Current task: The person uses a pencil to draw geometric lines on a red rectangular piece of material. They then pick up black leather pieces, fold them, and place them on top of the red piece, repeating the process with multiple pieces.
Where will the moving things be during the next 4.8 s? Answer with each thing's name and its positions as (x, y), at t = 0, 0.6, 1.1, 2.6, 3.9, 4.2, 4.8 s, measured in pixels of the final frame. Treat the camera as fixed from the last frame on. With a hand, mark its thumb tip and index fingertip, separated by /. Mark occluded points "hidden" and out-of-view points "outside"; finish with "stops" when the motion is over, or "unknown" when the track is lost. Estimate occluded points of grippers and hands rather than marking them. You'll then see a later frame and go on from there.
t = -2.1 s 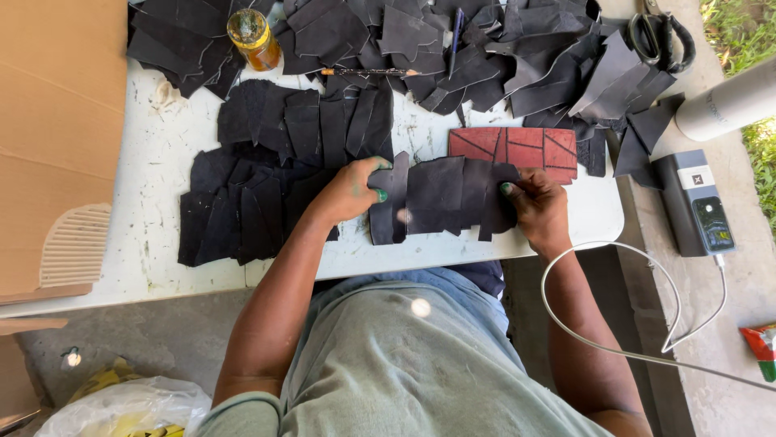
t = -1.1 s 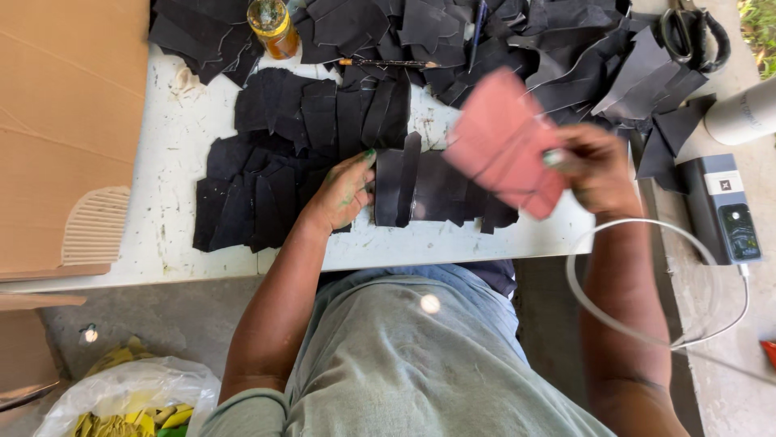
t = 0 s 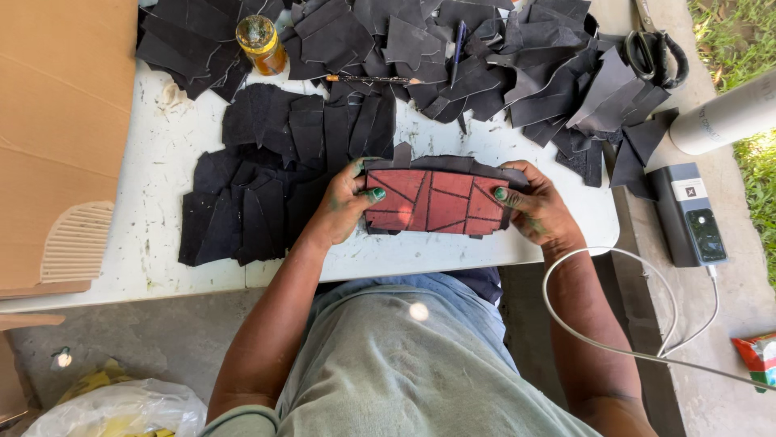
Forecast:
black leather patchwork panel: (436, 165) (445, 164) (443, 197) (440, 199) (450, 199) (445, 207) (424, 199)
red template with black lines: (435, 202) (440, 199) (441, 196) (439, 199) (544, 153) (556, 159) (556, 159)
left hand: (382, 194)/(383, 163) (387, 189)/(383, 167) (385, 192)/(381, 169) (385, 194)/(384, 172) (405, 208)/(412, 180) (409, 206)/(412, 174) (396, 187)/(391, 161)
right hand: (501, 198)/(503, 176) (500, 199)/(490, 180) (497, 196)/(491, 182) (492, 195)/(489, 174) (550, 165)/(574, 128) (441, 198)/(438, 137) (428, 188)/(430, 179)

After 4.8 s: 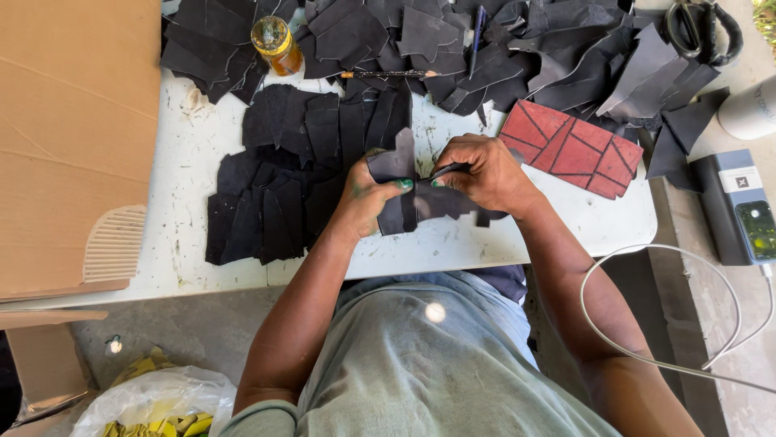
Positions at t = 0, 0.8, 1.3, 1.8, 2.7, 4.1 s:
black leather patchwork panel: (434, 194) (441, 198) (437, 203) (438, 202) (447, 199) (467, 138)
left hand: (405, 183)/(400, 155) (416, 185)/(410, 165) (416, 172)/(415, 161) (420, 173)/(414, 156) (421, 178)/(418, 163) (426, 179)/(423, 158)
right hand: (436, 183)/(438, 173) (441, 180)/(438, 167) (441, 174)/(436, 167) (442, 174)/(439, 167) (439, 167)/(444, 162) (461, 178)/(466, 151)

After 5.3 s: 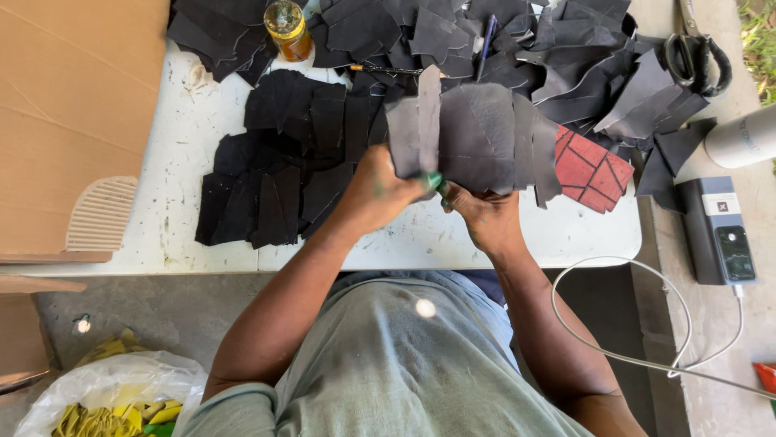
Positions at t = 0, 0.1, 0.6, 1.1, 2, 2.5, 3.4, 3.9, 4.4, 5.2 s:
black leather patchwork panel: (470, 136) (470, 141) (479, 169) (451, 178) (453, 176) (455, 177) (445, 186) (446, 182) (450, 175) (455, 179)
red template with black lines: (586, 169) (586, 169) (586, 169) (586, 169) (586, 169) (586, 169) (586, 169) (586, 169) (586, 169) (552, 149)
left hand: (430, 174)/(426, 165) (430, 165)/(428, 158) (435, 194)/(414, 158) (415, 226)/(413, 176) (414, 228)/(411, 176) (416, 230)/(410, 176) (415, 221)/(411, 178) (417, 220)/(409, 180) (410, 220)/(406, 174) (411, 204)/(401, 165)
right hand: (443, 187)/(447, 178) (455, 185)/(456, 171) (461, 238)/(453, 224) (437, 189)/(429, 186) (439, 203)/(430, 200) (445, 225)/(435, 218) (432, 163)/(424, 164) (434, 183)/(427, 181) (417, 204)/(423, 174) (563, 182)/(606, 137)

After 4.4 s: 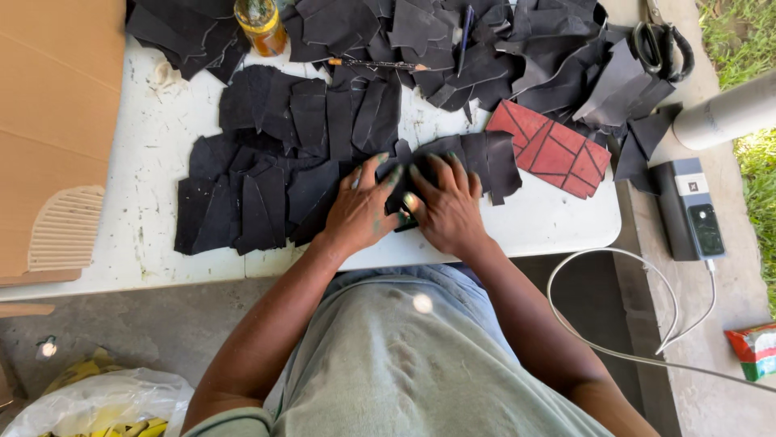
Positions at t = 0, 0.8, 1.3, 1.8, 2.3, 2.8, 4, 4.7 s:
black leather patchwork panel: (441, 170) (445, 174) (436, 172) (433, 182) (428, 182) (433, 171) (441, 176) (442, 176)
red template with black lines: (548, 148) (542, 142) (540, 139) (558, 124) (426, 183) (430, 172) (437, 174) (437, 177)
left hand: (402, 217)/(396, 170) (402, 201)/(390, 162) (385, 189)/(382, 153) (355, 150)/(385, 157) (379, 178)/(388, 156) (382, 174)/(387, 154) stops
right hand: (410, 201)/(414, 170) (550, 171)/(591, 126) (548, 188)/(592, 153) (595, 136)/(606, 131) (462, 167)/(469, 150) (491, 176)/(489, 170) (493, 176)/(496, 174) (498, 177)/(499, 171)

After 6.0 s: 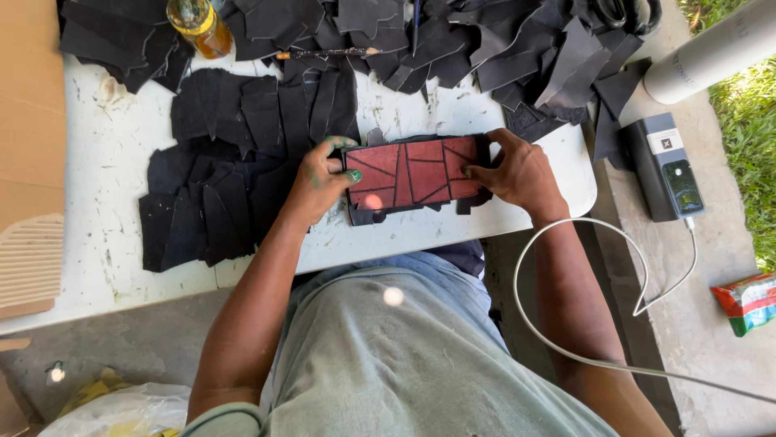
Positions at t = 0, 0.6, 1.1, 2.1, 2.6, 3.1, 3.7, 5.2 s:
red template with black lines: (412, 172) (412, 174) (414, 173) (399, 156) stops
pencil with orange end: (327, 53) (327, 53) (327, 53) (368, 61) (453, 50) (485, 101) (494, 104) (354, 95)
black leather scrap: (533, 124) (533, 124) (533, 124) (533, 124) (512, 126) (489, 127) (486, 118) (479, 89)
left hand: (357, 176)/(355, 145) (359, 174)/(353, 144) (386, 178)/(407, 152) (426, 195)/(421, 153) (426, 191)/(420, 144) (430, 191)/(429, 149) (434, 197)/(439, 156) (435, 196)/(436, 157)
right hand: (470, 176)/(489, 148) (469, 176)/(481, 142) (468, 172)/(472, 141) (361, 97)/(357, 92) (468, 92)/(462, 88) (485, 140)/(491, 142) (502, 127)/(506, 102) (350, 132)/(352, 121)

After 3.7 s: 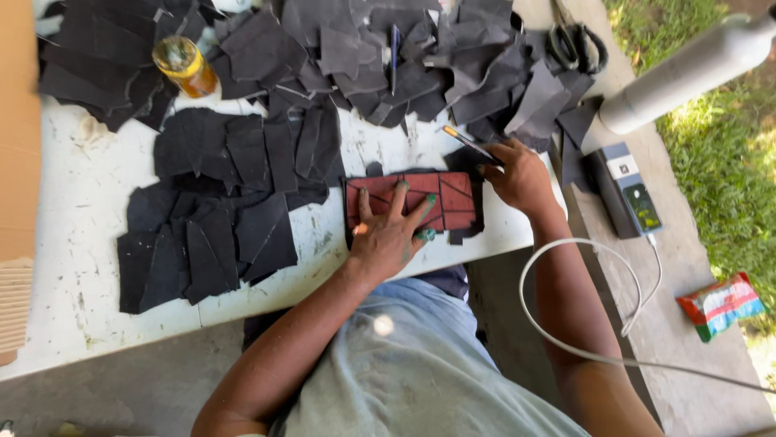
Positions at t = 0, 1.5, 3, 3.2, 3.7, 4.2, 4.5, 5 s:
pencil with orange end: (475, 147) (344, 148) (333, 182) (336, 180) (342, 176) (353, 140) (362, 136) (367, 140)
black leather scrap: (467, 158) (460, 137) stops
left hand: (424, 238)/(426, 198) (426, 237)/(424, 199) (426, 239)/(415, 228) (425, 239)/(412, 233) (426, 236)/(421, 220) (424, 238)/(423, 210) (425, 240)/(424, 202) (424, 242)/(428, 201)
right hand: (483, 166)/(485, 143) (338, 182)/(340, 172) (339, 209)/(348, 197) (343, 213)/(355, 203) (340, 184)/(339, 175) (349, 172)/(347, 165) (351, 171)/(348, 167) (356, 175)/(352, 169)

